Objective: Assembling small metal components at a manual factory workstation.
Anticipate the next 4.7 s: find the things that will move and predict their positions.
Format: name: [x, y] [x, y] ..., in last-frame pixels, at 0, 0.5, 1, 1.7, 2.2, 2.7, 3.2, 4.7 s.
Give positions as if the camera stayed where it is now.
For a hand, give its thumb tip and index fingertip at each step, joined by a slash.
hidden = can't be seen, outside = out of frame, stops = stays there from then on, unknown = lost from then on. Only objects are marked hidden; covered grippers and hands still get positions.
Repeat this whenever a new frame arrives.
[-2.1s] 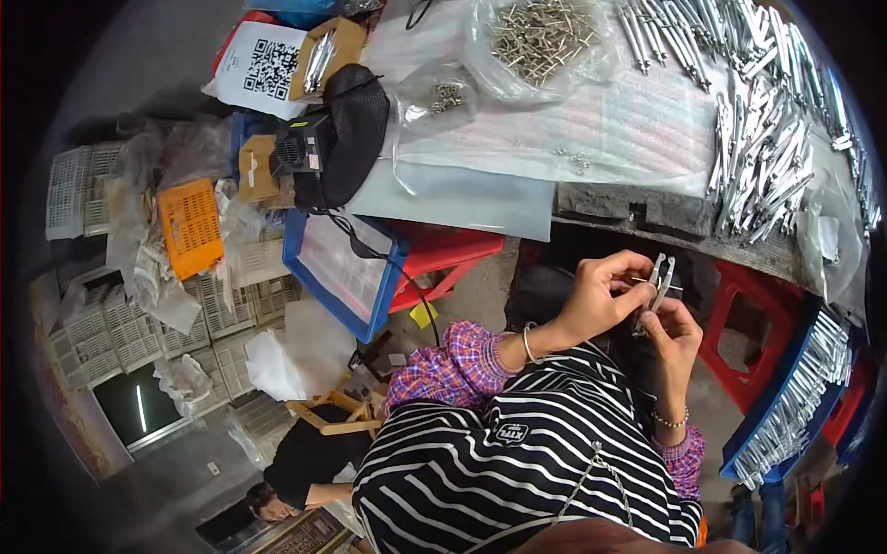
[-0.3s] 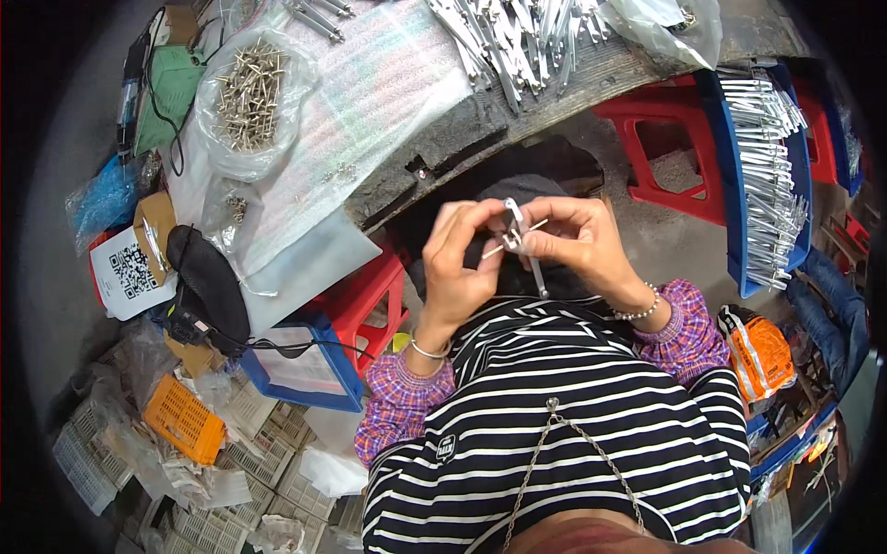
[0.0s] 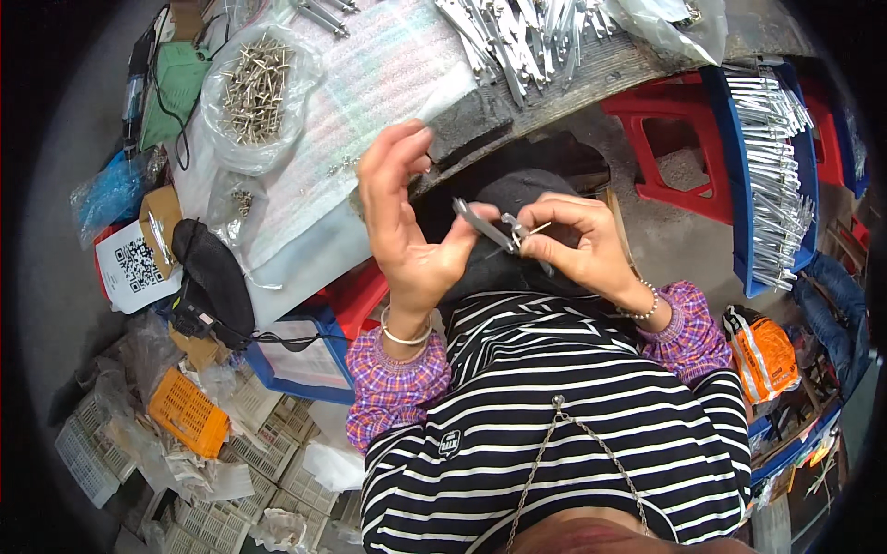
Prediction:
two-legged metal compass assembly with threaded rod: [507, 238] [517, 214] [507, 212] [506, 210] [497, 213] [491, 214] [494, 210] [502, 224]
left hand: [489, 204]/[442, 146] [511, 223]/[501, 192] [502, 216]/[490, 186] [504, 215]/[491, 188] [501, 215]/[488, 197] [496, 212]/[486, 212] [491, 204]/[491, 216] [496, 225]/[493, 208]
right hand: [526, 247]/[522, 230] [525, 219]/[521, 199] [518, 230]/[514, 215] [516, 234]/[512, 222] [514, 237]/[509, 220] [513, 243]/[505, 226] [514, 240]/[505, 223] [523, 238]/[514, 222]

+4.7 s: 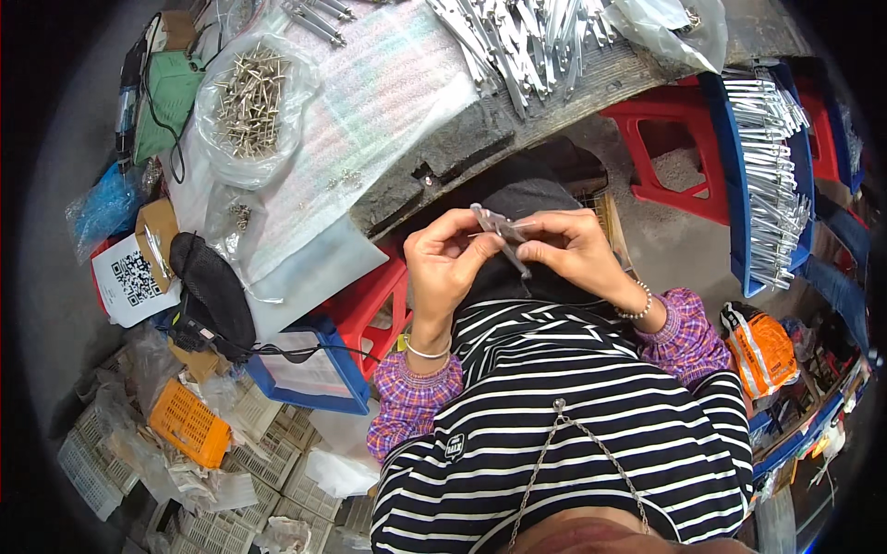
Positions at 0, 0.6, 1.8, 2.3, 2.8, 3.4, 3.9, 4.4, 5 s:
two-legged metal compass assembly with threaded rod: [503, 235] [511, 244] [515, 251] [521, 226] [508, 215] [506, 217] stops
left hand: [497, 237]/[494, 219] [500, 240]/[498, 226] [492, 206]/[454, 158] [515, 234]/[504, 202] [503, 222]/[488, 195] [508, 218]/[503, 214] stops
right hand: [524, 248]/[514, 232] [520, 267]/[510, 184] [529, 259]/[522, 241] [529, 230]/[525, 208] [515, 249]/[508, 242] [514, 254]/[509, 247] [515, 253]/[512, 250] stops

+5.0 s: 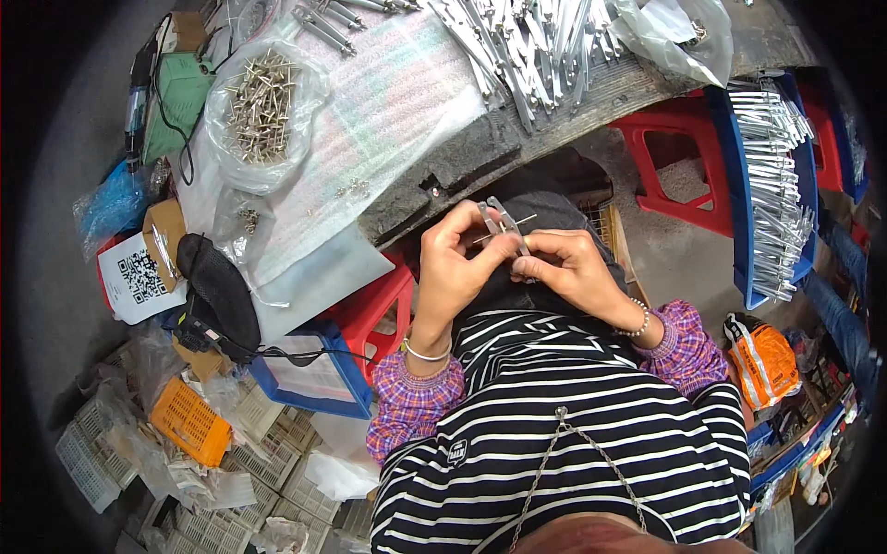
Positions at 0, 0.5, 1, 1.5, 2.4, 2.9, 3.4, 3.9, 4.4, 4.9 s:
left hand: [510, 230]/[505, 225] [509, 231]/[498, 228] [509, 229]/[501, 224] [501, 220]/[492, 229] [502, 219]/[506, 210] [513, 225]/[516, 214] [511, 228]/[514, 216] [510, 226]/[514, 213] [478, 234]/[477, 214] [169, 198]/[163, 195]
right hand: [519, 265]/[518, 264] [519, 264]/[517, 263] [517, 265]/[515, 263] [522, 260]/[520, 257] [783, 52]/[774, 43] unknown

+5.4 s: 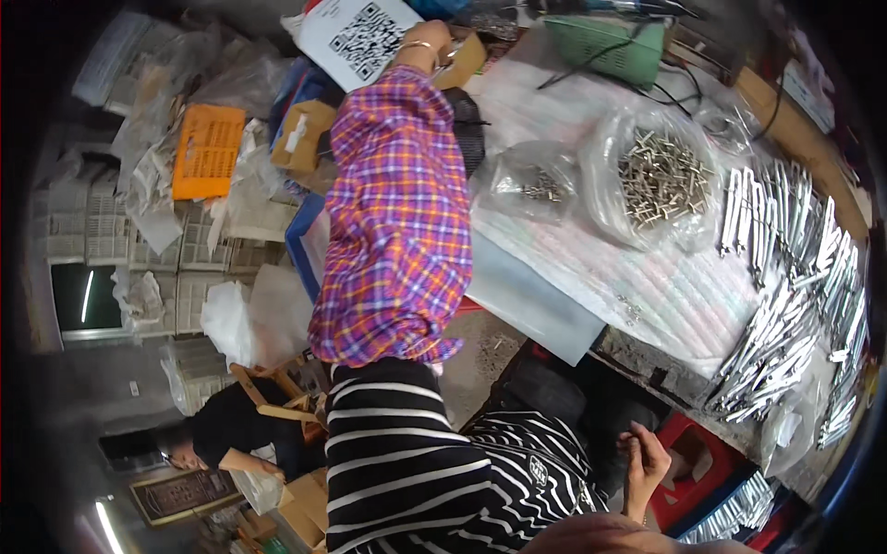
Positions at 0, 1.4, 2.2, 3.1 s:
single silver metal compass leg: hidden [633, 386] [655, 404] [571, 250]
left hand: [442, 60]/[438, 44] [661, 372]/[651, 376] [536, 186]/[537, 173] [531, 185]/[534, 178]
right hand: [635, 438]/[634, 424] [628, 420]/[627, 387] [647, 406]/[640, 395] [580, 272]/[585, 271]

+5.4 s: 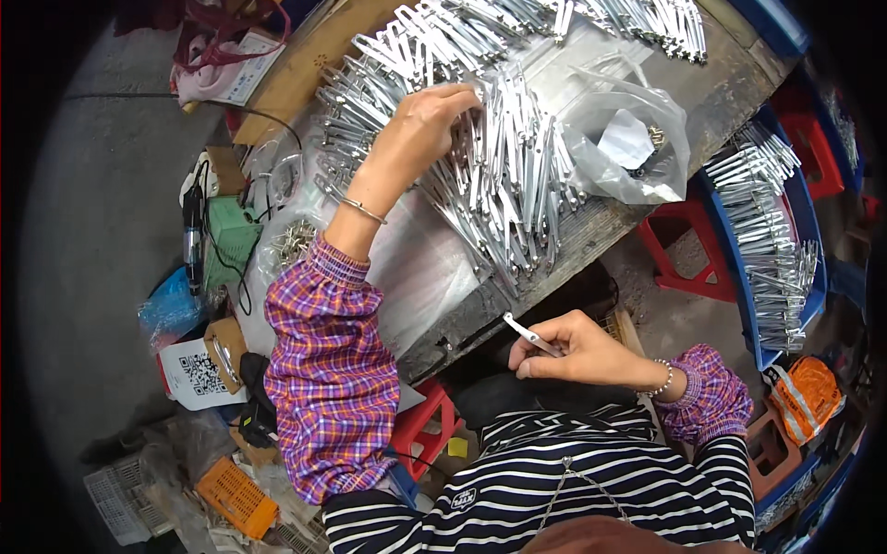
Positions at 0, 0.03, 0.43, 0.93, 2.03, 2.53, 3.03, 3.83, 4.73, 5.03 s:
single silver metal compass leg: [535, 339] [534, 340] [537, 347] [528, 351] [537, 378] [528, 368] [528, 364] [528, 356] [541, 345] [546, 343]
left hand: [449, 112]/[474, 99] [450, 115]/[473, 102] [461, 141]/[477, 129] [496, 189]/[517, 169] outside outside [479, 388]/[490, 375] [305, 352]/[300, 345] [296, 353]/[292, 349] [307, 360]/[302, 353]
right hand: [524, 375]/[517, 367] [524, 375]/[517, 367] [523, 381]/[517, 372] [524, 381]/[516, 375] [525, 405]/[520, 399] [517, 393]/[514, 388] [528, 382]/[525, 377] [516, 388]/[512, 382] [521, 370]/[515, 363] [526, 363]/[521, 354]

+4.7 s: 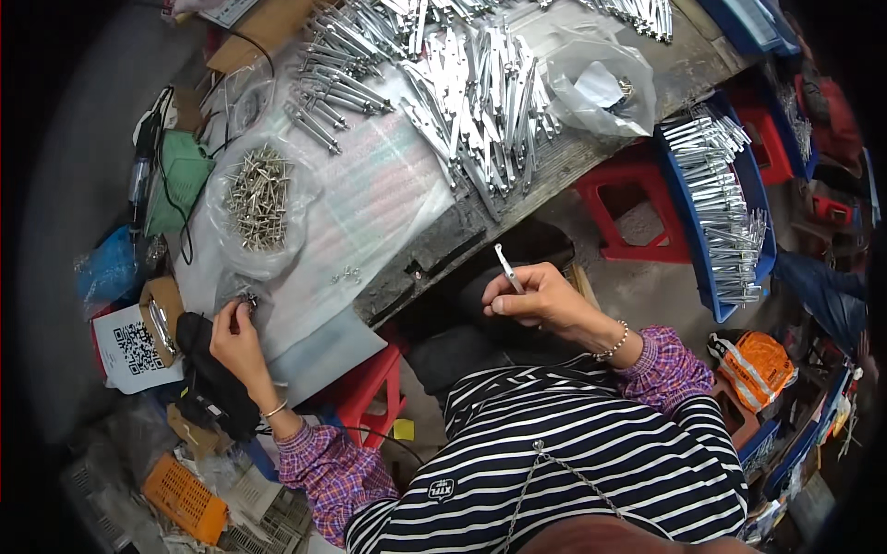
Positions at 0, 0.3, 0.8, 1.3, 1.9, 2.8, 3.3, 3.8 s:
small metal fastener: hidden [254, 303] [449, 302] [475, 302] [472, 303] [478, 310] [478, 307] [474, 297]
left hand: [239, 308]/[235, 304] [251, 313]/[246, 306] [444, 312]/[442, 296] [462, 307]/[466, 294] [458, 310]/[463, 298] [466, 314]/[470, 300] [471, 313]/[472, 300] [468, 302]/[468, 290]
right hand: [495, 306]/[487, 301] [501, 298]/[493, 291] [480, 296]/[475, 293] [484, 301]/[481, 290] [479, 304]/[478, 295] [482, 307]/[476, 291] [484, 305]/[475, 290] [497, 285]/[480, 283]

